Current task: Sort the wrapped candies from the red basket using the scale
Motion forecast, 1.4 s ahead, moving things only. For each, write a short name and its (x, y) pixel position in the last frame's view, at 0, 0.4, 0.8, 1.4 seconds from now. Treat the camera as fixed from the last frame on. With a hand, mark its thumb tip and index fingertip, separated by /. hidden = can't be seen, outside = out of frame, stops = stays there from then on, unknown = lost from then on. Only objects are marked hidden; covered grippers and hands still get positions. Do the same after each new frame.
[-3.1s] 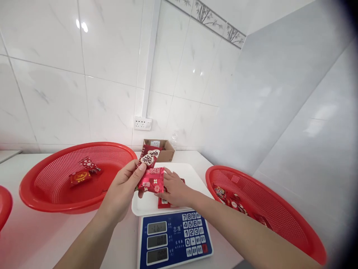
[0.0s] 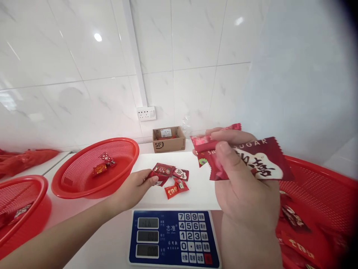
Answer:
dark red candy packet with white label: (159, 179) (155, 182) (162, 192) hidden
left hand: (158, 176)/(157, 184) (157, 181)/(159, 183) (173, 200)/(178, 188) (169, 191)/(169, 191)

